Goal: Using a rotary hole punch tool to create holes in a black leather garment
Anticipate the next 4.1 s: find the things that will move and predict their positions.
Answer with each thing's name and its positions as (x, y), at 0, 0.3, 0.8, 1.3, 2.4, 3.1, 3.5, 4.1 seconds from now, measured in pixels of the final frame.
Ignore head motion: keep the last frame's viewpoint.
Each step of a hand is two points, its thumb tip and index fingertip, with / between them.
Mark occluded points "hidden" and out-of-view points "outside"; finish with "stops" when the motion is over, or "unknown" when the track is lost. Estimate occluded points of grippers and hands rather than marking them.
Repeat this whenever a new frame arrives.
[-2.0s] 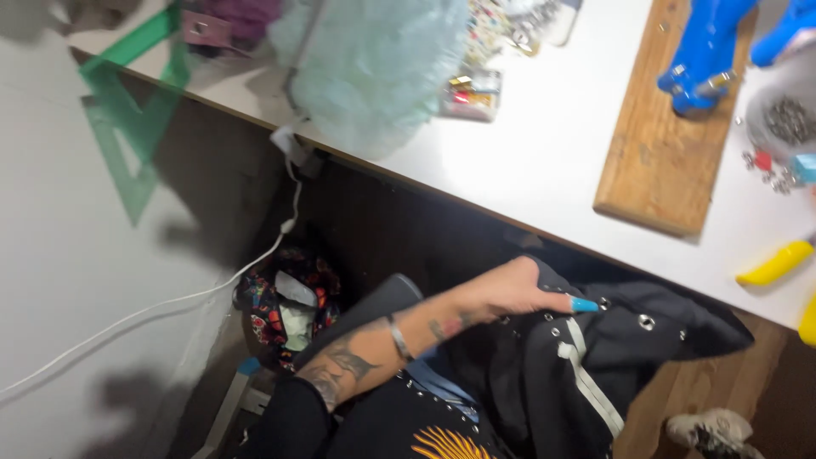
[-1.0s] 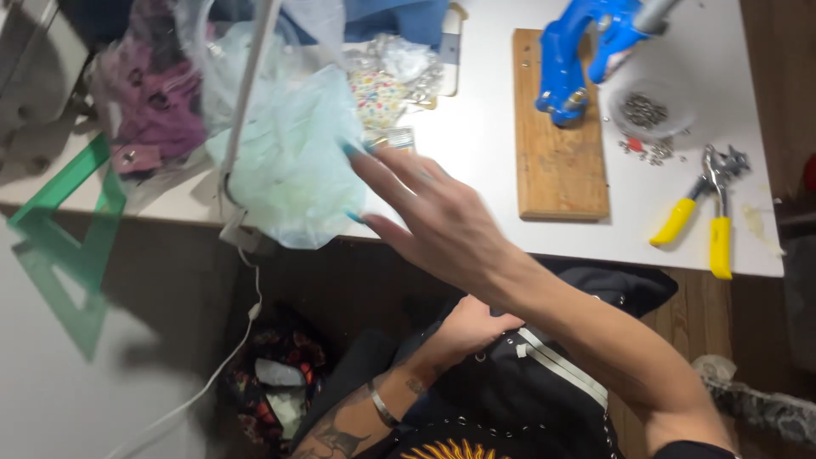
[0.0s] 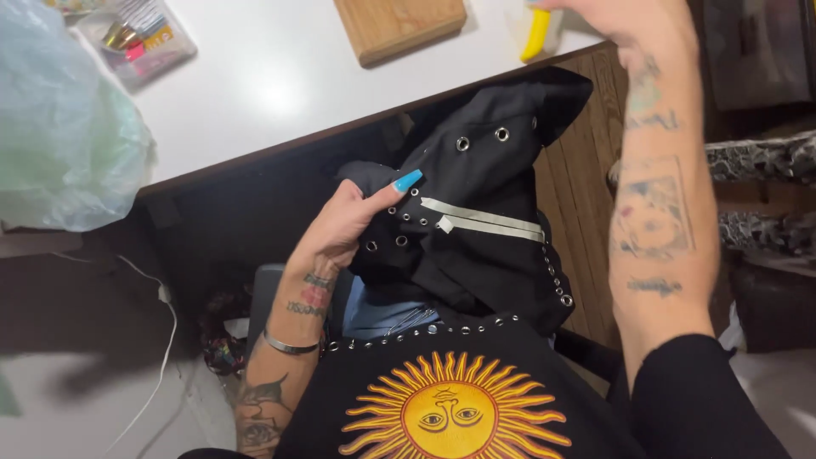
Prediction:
rotary hole punch with yellow handles: (626, 11) (659, 55) (540, 295) (541, 319) (645, 297) (615, 293) (583, 309) (553, 312)
black garment with metal eyelets: (472, 204) (461, 210) (477, 203) (462, 200) (477, 199) (467, 217) (515, 204) (590, 210)
left hand: (409, 185)/(407, 199) (396, 190)/(388, 205) (426, 203)/(366, 215) (421, 204)/(420, 205) (390, 204)/(358, 206) (415, 271)/(407, 197) (496, 266)/(526, 231) (543, 257)/(554, 321)

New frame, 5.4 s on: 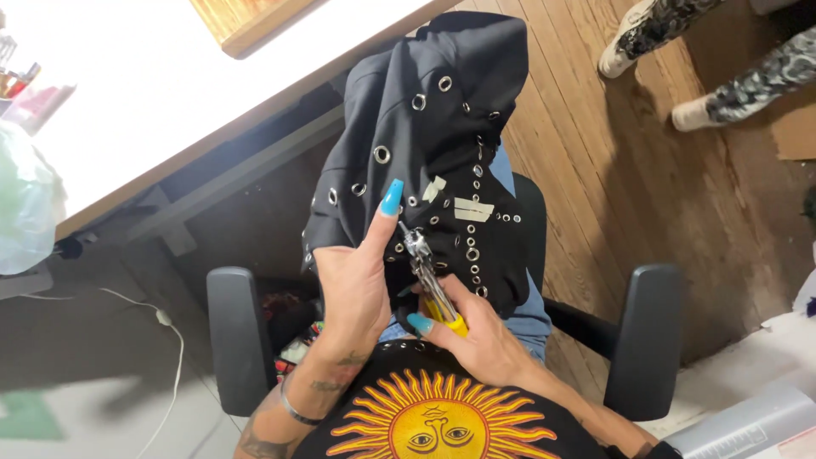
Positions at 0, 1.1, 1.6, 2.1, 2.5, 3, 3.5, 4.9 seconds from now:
rotary hole punch with yellow handles: (428, 280) (482, 291) (526, 278) (497, 291) (481, 291) (483, 290) (476, 305) (498, 327)
black garment with metal eyelets: (427, 166) (427, 193) (467, 200) (470, 189) (465, 195) (446, 187) (453, 193) (433, 203)
left hand: (397, 189)/(368, 149) (428, 202)/(421, 196) (497, 152)/(511, 181) (404, 185)/(448, 218) (465, 244)/(454, 169) (436, 252)/(413, 208) (434, 262)/(410, 226) (389, 267)/(381, 201)
right hand: (418, 319)/(416, 299) (480, 341)/(467, 321) (500, 329)/(521, 348) (482, 334)/(489, 366) (484, 325)/(515, 356) (483, 323)/(496, 338) (514, 313)/(530, 328) (488, 366)/(492, 359)

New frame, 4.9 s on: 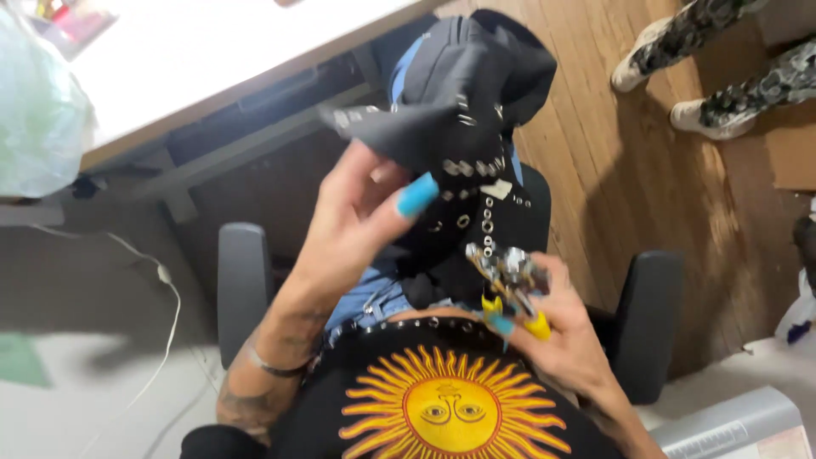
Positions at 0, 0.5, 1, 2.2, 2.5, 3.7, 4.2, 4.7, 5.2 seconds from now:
rotary hole punch with yellow handles: (506, 287) (527, 273) (524, 261) (527, 249) (525, 258) (524, 239) (529, 232) (514, 232) (492, 254)
black garment with metal eyelets: (465, 140) (483, 143) (499, 136) (525, 149) (521, 162) (552, 156) (560, 151) (541, 152) (464, 149)
left hand: (421, 192)/(416, 134) (464, 231)/(473, 165) (467, 230)/(457, 162) (479, 160)/(468, 156) (452, 176)/(426, 110) (509, 155)/(505, 159) (515, 168)/(514, 187) (429, 207)/(434, 217) (456, 282)/(441, 233)
right hand: (493, 323)/(497, 317) (527, 340)/(497, 356) (513, 326)/(474, 347) (494, 284)/(507, 345) (503, 288)/(527, 348) (507, 295)/(536, 353) (510, 270)/(520, 318) (503, 274)/(480, 281) (479, 291)/(468, 296)

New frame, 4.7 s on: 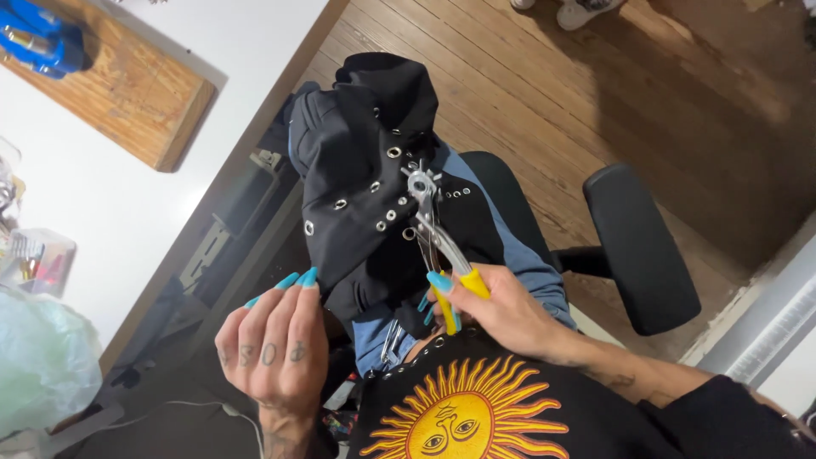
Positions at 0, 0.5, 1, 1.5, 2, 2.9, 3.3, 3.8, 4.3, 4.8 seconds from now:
rotary hole punch with yellow handles: (436, 242) (425, 274) (434, 268) (414, 278) (419, 275) (425, 280) (416, 285) (414, 286) (412, 286) (405, 286)
black garment with metal eyelets: (389, 179) (360, 196) (351, 196) (351, 195) (345, 196) (351, 200) (353, 194) (358, 189) (368, 186) (365, 190)
left hand: (301, 286)/(316, 289) (399, 317)/(373, 279) (301, 255)/(321, 223) (339, 240)/(352, 237) (332, 248)/(329, 219) (365, 270)/(358, 252) (361, 267)/(354, 236) (368, 254)/(361, 246) (387, 297)/(346, 235) (365, 266)/(332, 232)
right hand: (442, 286)/(433, 300) (426, 314)/(428, 320) (437, 311)/(454, 320) (418, 316)/(442, 329) (423, 313)/(419, 306) (427, 321)/(430, 315) (423, 330)/(415, 359) (422, 338)/(436, 359) (421, 335)/(422, 350) (422, 331)/(425, 347)

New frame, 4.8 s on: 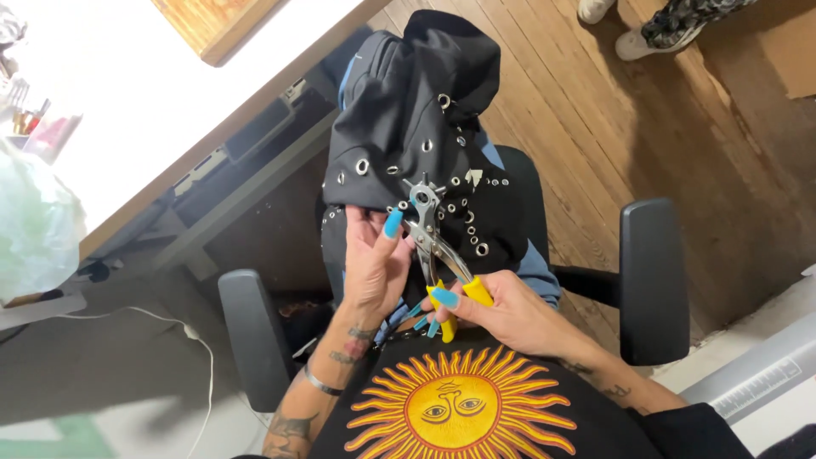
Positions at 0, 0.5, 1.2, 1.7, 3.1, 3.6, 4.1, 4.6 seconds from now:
rotary hole punch with yellow handles: (433, 252) (443, 241) (539, 95) hidden (452, 230) (460, 225) (448, 264) (442, 262)
black garment with metal eyelets: (414, 147) (414, 143) (410, 139) hidden (378, 119) (388, 127) (377, 140) (365, 142)
left hand: (400, 222)/(370, 179) (375, 225)/(364, 214) (330, 132)/(288, 111) unknown
right hand: (441, 300)/(436, 317) (451, 284)/(442, 303) (521, 188)/(501, 187) outside (452, 276)/(449, 264) (464, 268)/(451, 269) (449, 284)/(459, 276) (440, 296)/(433, 276)

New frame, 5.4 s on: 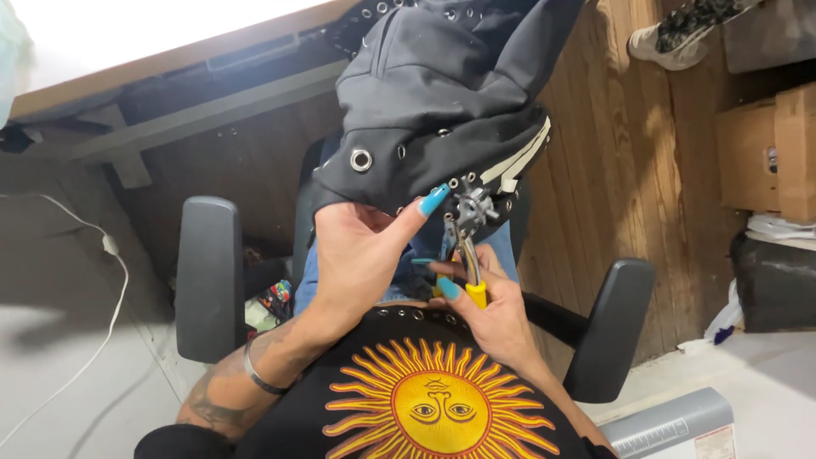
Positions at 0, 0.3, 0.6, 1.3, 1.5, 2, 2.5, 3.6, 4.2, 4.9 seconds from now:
rotary hole punch with yellow handles: (468, 246) (460, 252) (463, 248) (466, 251) (475, 244) (477, 239) (471, 243) (399, 213) (354, 196) hidden
black garment with metal eyelets: (440, 115) (429, 113) (432, 108) (432, 104) (442, 99) (445, 108) (429, 108) (439, 107) (459, 102) (441, 105)
left hand: (434, 190)/(414, 170) (424, 200)/(411, 184) (428, 187)/(413, 177) (440, 189)/(431, 166) (458, 207)/(449, 170) (421, 197)/(408, 173) (417, 196)/(405, 172) (397, 236)/(392, 224) (338, 224)/(328, 212) unknown
right hand: (439, 289)/(431, 263) (442, 286)/(441, 258) (435, 294)/(428, 268) (442, 292)/(435, 267) (457, 289)/(443, 269) (467, 275)/(480, 280) (457, 278)/(474, 298) (447, 171)/(480, 131) (552, 52)/(553, 26) (457, 103)/(460, 128)

